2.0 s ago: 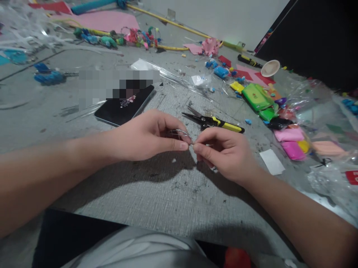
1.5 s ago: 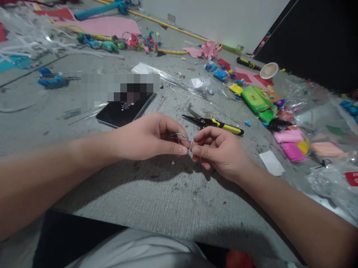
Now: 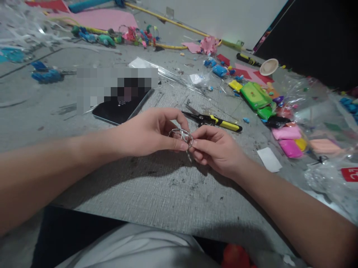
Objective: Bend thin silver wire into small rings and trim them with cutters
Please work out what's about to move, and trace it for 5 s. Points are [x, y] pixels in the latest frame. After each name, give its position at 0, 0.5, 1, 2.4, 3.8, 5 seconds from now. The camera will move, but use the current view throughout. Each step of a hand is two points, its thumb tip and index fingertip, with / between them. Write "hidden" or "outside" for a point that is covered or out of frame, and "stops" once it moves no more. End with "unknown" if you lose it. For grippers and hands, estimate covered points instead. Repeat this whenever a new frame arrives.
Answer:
bent silver wire piece: [182, 136] [183, 139] [185, 139] [184, 128] [181, 122] [186, 131]
left hand: [189, 148]/[188, 137] [190, 154]/[187, 141] [192, 155]/[189, 139] [190, 137]/[195, 126] [192, 129]/[189, 125] [192, 138]/[198, 126]
right hand: [190, 142]/[192, 140] [191, 148]/[191, 145] [190, 144]/[192, 145] [188, 133]/[191, 135] [199, 123]/[194, 130] [198, 137]/[191, 135]

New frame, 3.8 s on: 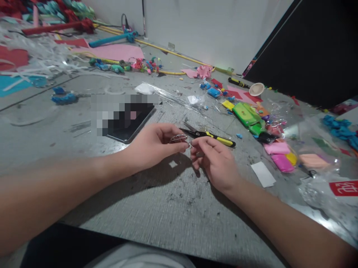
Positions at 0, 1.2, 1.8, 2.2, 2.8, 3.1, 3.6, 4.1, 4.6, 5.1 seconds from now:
bent silver wire piece: [181, 140] [185, 147] [187, 152] [185, 150] [186, 152] [186, 152] [186, 157] [186, 154] [182, 148] [187, 151]
left hand: [190, 146]/[188, 142] [190, 154]/[196, 142] [192, 156]/[200, 148] [190, 154]/[197, 145] [189, 158]/[200, 155] [191, 160]/[198, 150] [192, 165]/[197, 160] [191, 164]/[189, 155] [189, 155]/[184, 158] [187, 151]/[179, 161]
right hand: [197, 141]/[192, 147] [195, 153]/[189, 151] [196, 153]/[191, 155] [196, 154]/[190, 154] [193, 160]/[188, 159] [193, 160]/[189, 159] [194, 164]/[188, 163] [195, 162]/[188, 161] [190, 154]/[190, 154] [192, 153]/[192, 156]

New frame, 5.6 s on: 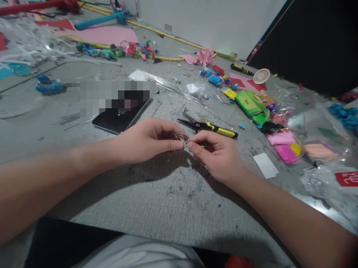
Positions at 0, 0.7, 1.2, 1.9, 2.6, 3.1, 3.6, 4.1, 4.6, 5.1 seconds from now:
bent silver wire piece: [182, 139] [184, 147] [182, 147] [181, 147] [182, 151] [181, 158] [179, 156] [177, 150] [179, 155] [179, 144]
left hand: [185, 145]/[187, 147] [186, 157]/[180, 162] [184, 161]/[175, 164] [192, 153]/[183, 160] [190, 163]/[178, 166] [190, 170]/[179, 174] [183, 172]/[173, 170] [182, 170]/[174, 165] [182, 178]/[176, 173] [182, 153]/[173, 155]
right hand: [187, 145]/[188, 148] [188, 151]/[190, 154] [186, 154]/[183, 151] [192, 156]/[181, 148] [190, 161]/[181, 156] [188, 169]/[180, 160] [187, 169]/[183, 170] [192, 164]/[178, 163] [195, 165]/[184, 172] [191, 146]/[188, 150]

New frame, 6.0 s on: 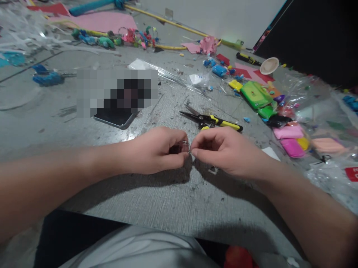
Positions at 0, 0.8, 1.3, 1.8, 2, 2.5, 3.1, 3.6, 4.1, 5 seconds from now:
bent silver wire piece: [183, 146] [178, 141] [184, 136] [181, 136] [181, 136] [183, 140] [183, 138] [185, 133] [187, 133] [188, 130]
left hand: [183, 159]/[178, 159] [185, 156]/[178, 154] [187, 147]/[177, 147] [188, 151]/[179, 144] [188, 154]/[179, 144] [187, 156]/[180, 146] [187, 155]/[179, 145] [193, 144]/[184, 141] [192, 134]/[185, 136] [192, 138]/[194, 136]
right hand: [193, 155]/[194, 158] [196, 131]/[197, 133] [185, 140]/[187, 141] [186, 142]/[187, 145] [187, 144]/[185, 145] [186, 145]/[190, 147] [186, 144]/[189, 141] [190, 137]/[189, 131] [195, 137]/[194, 128] [194, 133]/[197, 127]

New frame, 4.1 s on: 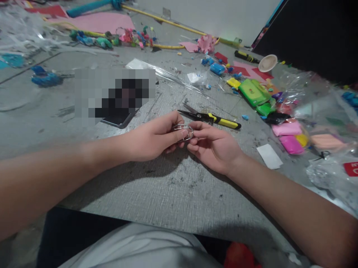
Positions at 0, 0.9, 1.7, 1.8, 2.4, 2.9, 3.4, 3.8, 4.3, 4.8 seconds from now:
bent silver wire piece: [184, 131] [185, 128] [186, 134] [185, 135] [182, 136] [182, 146] [180, 148] [181, 149] [179, 140] [180, 144]
left hand: [190, 132]/[182, 134] [189, 135]/[192, 133] [190, 141]/[193, 139] [189, 144]/[191, 142] [188, 142]/[183, 144] [190, 155]/[178, 166] [185, 164]/[178, 163] [184, 163]/[176, 165] [188, 152]/[176, 156] [186, 158]/[174, 156]
right hand: [192, 135]/[191, 126] [191, 130]/[194, 124] [195, 144]/[187, 141] [194, 145]/[185, 144] [193, 144]/[187, 143] [190, 155]/[187, 155] [188, 157]/[185, 156] [188, 157]/[189, 165] [191, 148]/[186, 145] [191, 152]/[186, 154]

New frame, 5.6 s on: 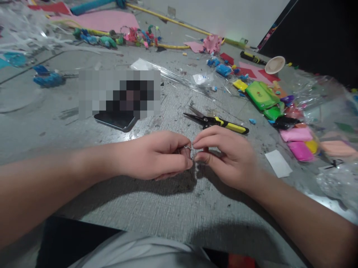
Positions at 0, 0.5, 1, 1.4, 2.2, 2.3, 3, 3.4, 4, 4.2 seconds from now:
bent silver wire piece: [187, 150] [189, 144] [191, 136] [191, 140] [192, 149] [191, 150] [191, 151] [192, 153] [192, 158] [192, 154]
left hand: [192, 168]/[179, 170] [195, 160]/[182, 164] [195, 141]/[195, 145] [192, 141]/[188, 149] [194, 151]/[179, 162] [192, 149]/[179, 161] [194, 148]/[183, 161] [196, 150]/[186, 164] [196, 157]/[184, 172] [193, 153]/[180, 166]
right hand: [195, 154]/[195, 153] [192, 152]/[195, 145] [200, 144]/[200, 146] [194, 146]/[196, 149] [191, 158]/[197, 157] [190, 155]/[197, 156] [187, 150]/[197, 155] [193, 150]/[200, 155] [192, 158]/[200, 163] [189, 154]/[197, 161]

